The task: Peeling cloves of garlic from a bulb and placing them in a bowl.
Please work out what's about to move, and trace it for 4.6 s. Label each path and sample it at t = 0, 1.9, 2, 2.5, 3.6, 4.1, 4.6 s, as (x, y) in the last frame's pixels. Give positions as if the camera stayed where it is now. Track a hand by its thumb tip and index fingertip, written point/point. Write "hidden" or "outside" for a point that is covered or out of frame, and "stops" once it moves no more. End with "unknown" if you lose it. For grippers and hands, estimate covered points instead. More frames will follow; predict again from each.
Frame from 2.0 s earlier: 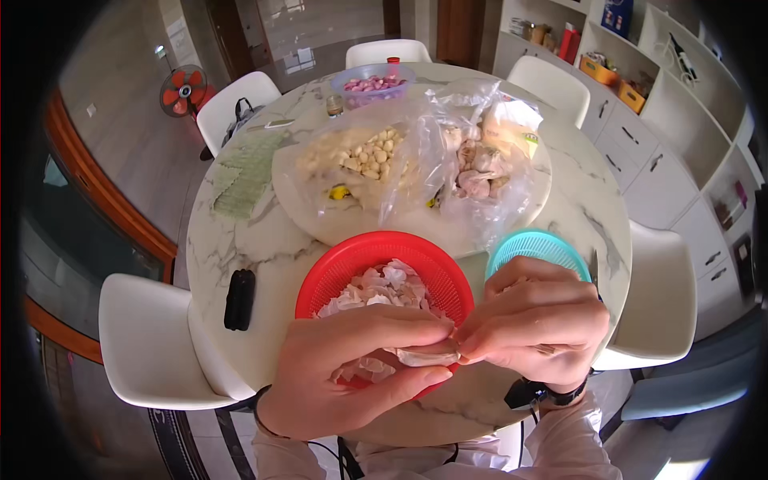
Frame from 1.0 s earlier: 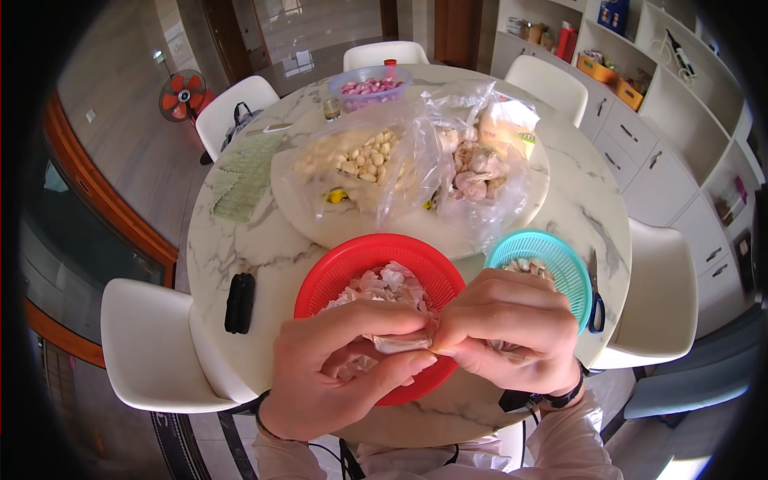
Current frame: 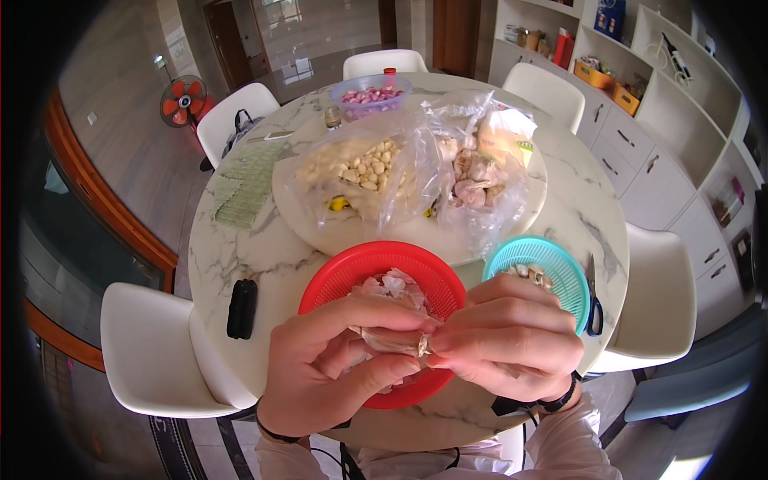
garlic bulb with stem: hidden (496, 324) (507, 325) (470, 312) (556, 270) (502, 268) (467, 276)
garlic clove: (395, 342) (402, 324) (404, 328) (380, 322) hidden hidden hidden
left hand: (416, 363)/(413, 320) (421, 355)/(417, 306) (420, 349)/(412, 299) (410, 342)/(390, 298) outside unknown
right hand: (441, 357)/(442, 336) (443, 340)/(446, 315) (433, 342)/(437, 318) (423, 308)/(419, 295) (557, 216)/(534, 238) (528, 250)/(483, 226) (483, 286)/(452, 243)

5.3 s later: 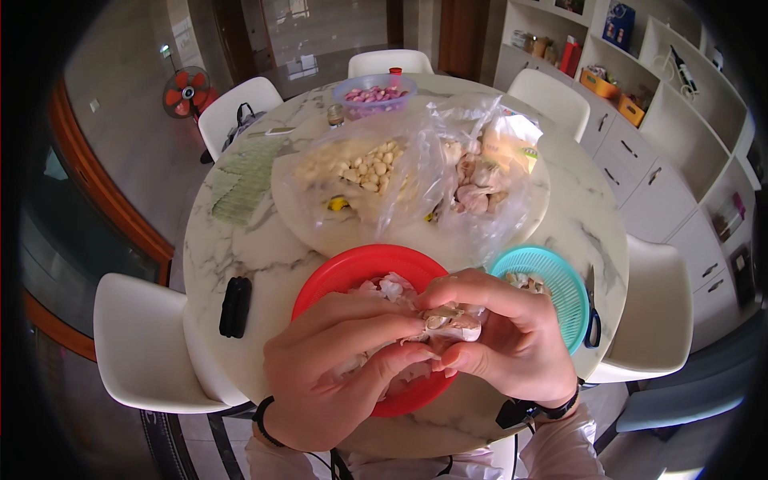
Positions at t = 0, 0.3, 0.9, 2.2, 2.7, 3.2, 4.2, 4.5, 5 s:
garlic bulb with stem: (451, 324) (433, 326) (446, 293) (433, 310) (437, 297) (436, 312) (432, 303) (433, 304) (446, 339)
left hand: (424, 354)/(413, 328) (395, 342)/(393, 349) (345, 321)/(365, 294) (390, 337)/(392, 337) (370, 314)/(384, 275) (404, 340)/(407, 314) (394, 340)/(386, 327) (360, 322)/(358, 302) (424, 364)/(405, 335)
right hand: (439, 363)/(425, 292) (441, 355)/(415, 293) (477, 284)/(445, 246) (456, 332)/(434, 278) (462, 305)/(436, 266) (452, 336)/(431, 281) (472, 291)/(428, 267) (469, 287)/(432, 261) (436, 385)/(419, 306)

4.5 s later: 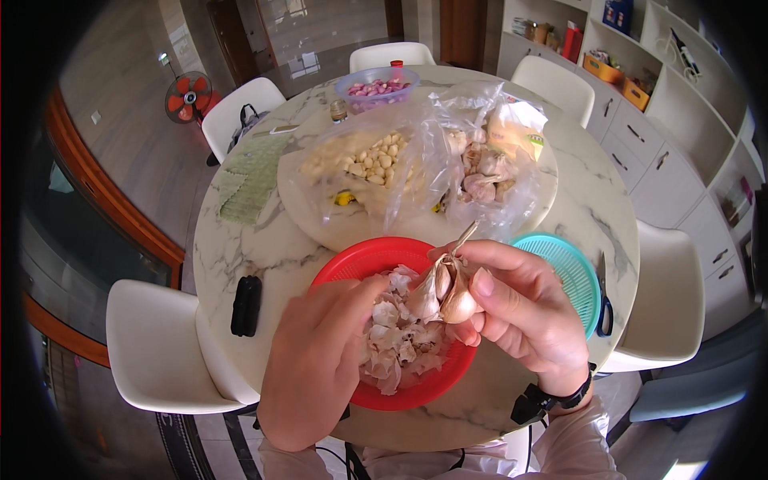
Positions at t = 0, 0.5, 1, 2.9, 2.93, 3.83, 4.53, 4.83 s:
garlic bulb with stem: (444, 293) (458, 328) (472, 332) (579, 264) (578, 262) (465, 341) (495, 322) (499, 328)
garlic clove: hidden hidden hidden hidden hidden hidden (445, 330) (415, 308)
left hand: (372, 313)/(370, 293) (437, 354)/(417, 324) (447, 366)/(426, 334) (429, 345)/(439, 300) (429, 347)/(439, 303) (463, 352)/(448, 342) (418, 310)/(439, 331) (370, 291)/(391, 325)
right hand: (480, 275)/(443, 250) (448, 374)/(430, 294) (436, 344)/(438, 327) (545, 263)/(558, 270) (545, 259)/(560, 270) (476, 295)/(467, 317) (484, 258)/(470, 301) (493, 257)/(475, 304)

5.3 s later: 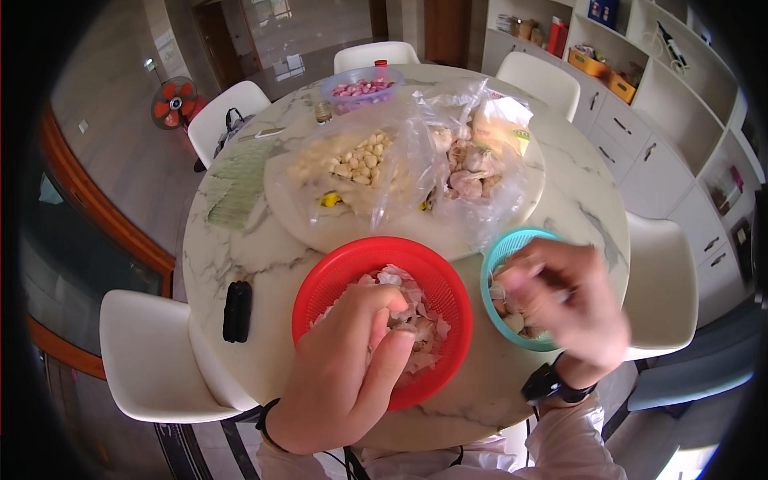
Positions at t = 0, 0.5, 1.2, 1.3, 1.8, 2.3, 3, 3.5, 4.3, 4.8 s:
garlic bulb with stem: (554, 292) (490, 318) (436, 347) (437, 352) (432, 356) (432, 343) (442, 370) (445, 375) (429, 334) (423, 334)
left hand: (403, 328)/(397, 314) (450, 374)/(420, 345) (448, 368)/(415, 360) (433, 377)/(418, 362) (444, 383)/(420, 377) (443, 372)/(422, 344) (461, 396)/(416, 367) (465, 390)/(417, 372) (439, 373)/(408, 352) (394, 348)/(397, 316)
right hand: (506, 280)/(516, 286) (484, 298)/(486, 315) (427, 327)/(427, 324) (437, 332)/(429, 326) (438, 330)/(422, 331) (434, 316)/(426, 341) (438, 353)/(418, 359) (426, 380)/(410, 355) (433, 318)/(416, 354) (427, 286)/(410, 347)

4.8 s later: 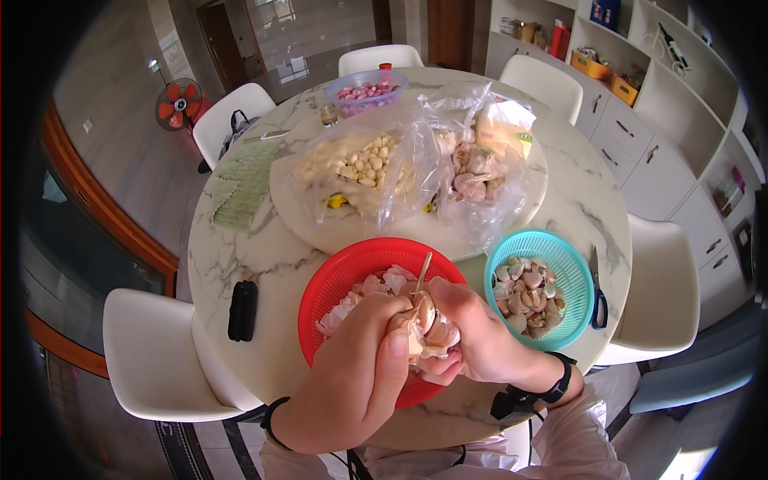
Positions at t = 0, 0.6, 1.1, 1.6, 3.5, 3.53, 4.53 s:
garlic bulb with stem: (432, 326) (470, 301) (537, 299) (560, 255) (427, 317) (427, 317) (429, 303)
garlic clove: (406, 337) (383, 333) (410, 329) hidden hidden hidden hidden
left hand: (405, 338)/(407, 309) (354, 322)/(378, 299) (401, 342)/(398, 307) (437, 377)/(454, 345) (409, 341)/(410, 286) (411, 341)/(411, 287) (366, 298)/(373, 274)
right hand: (436, 280)/(419, 340) (478, 239)/(447, 316) (523, 290)/(503, 290) (530, 251)/(530, 227) (432, 328)/(409, 282) (433, 327)/(411, 283) (453, 279)/(411, 275)

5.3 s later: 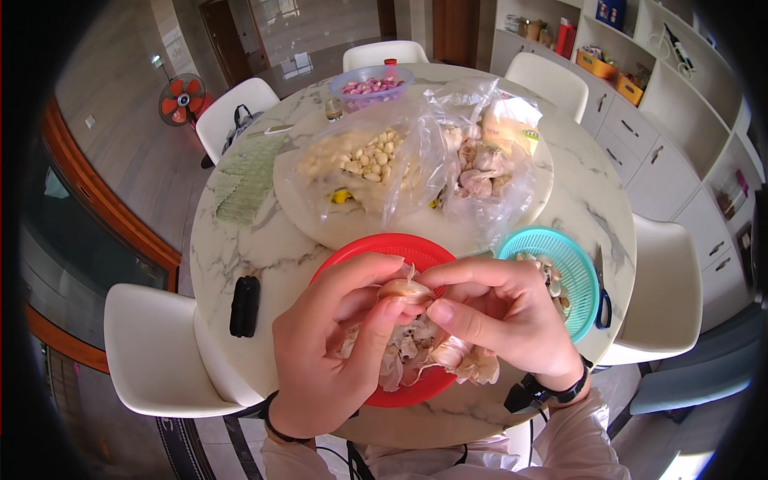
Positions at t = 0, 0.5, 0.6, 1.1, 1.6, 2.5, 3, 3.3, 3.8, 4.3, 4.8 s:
garlic bulb with stem: (463, 358) (577, 268) (571, 269) (471, 355) (462, 354) (468, 365) (448, 337) (437, 315) (447, 300) (414, 312) (399, 315)
left hand: (391, 301)/(392, 265) (396, 314)/(400, 287) (402, 316)/(409, 297) (436, 329)/(434, 304) (437, 332)/(434, 308) (437, 334)/(425, 319) (431, 332)/(417, 290) (421, 323)/(406, 291) (374, 306)/(357, 282) (416, 322)/(411, 313) (412, 322)/(401, 330)
right hand: (434, 310)/(418, 287) (567, 232)/(572, 232) (560, 237)/(562, 236) (453, 314)/(431, 316) (445, 318)/(434, 317) (444, 332)/(438, 336) (453, 309)/(434, 285) (450, 313)/(436, 275) (461, 306)/(448, 266) (445, 328)/(431, 293) (444, 347)/(434, 307)

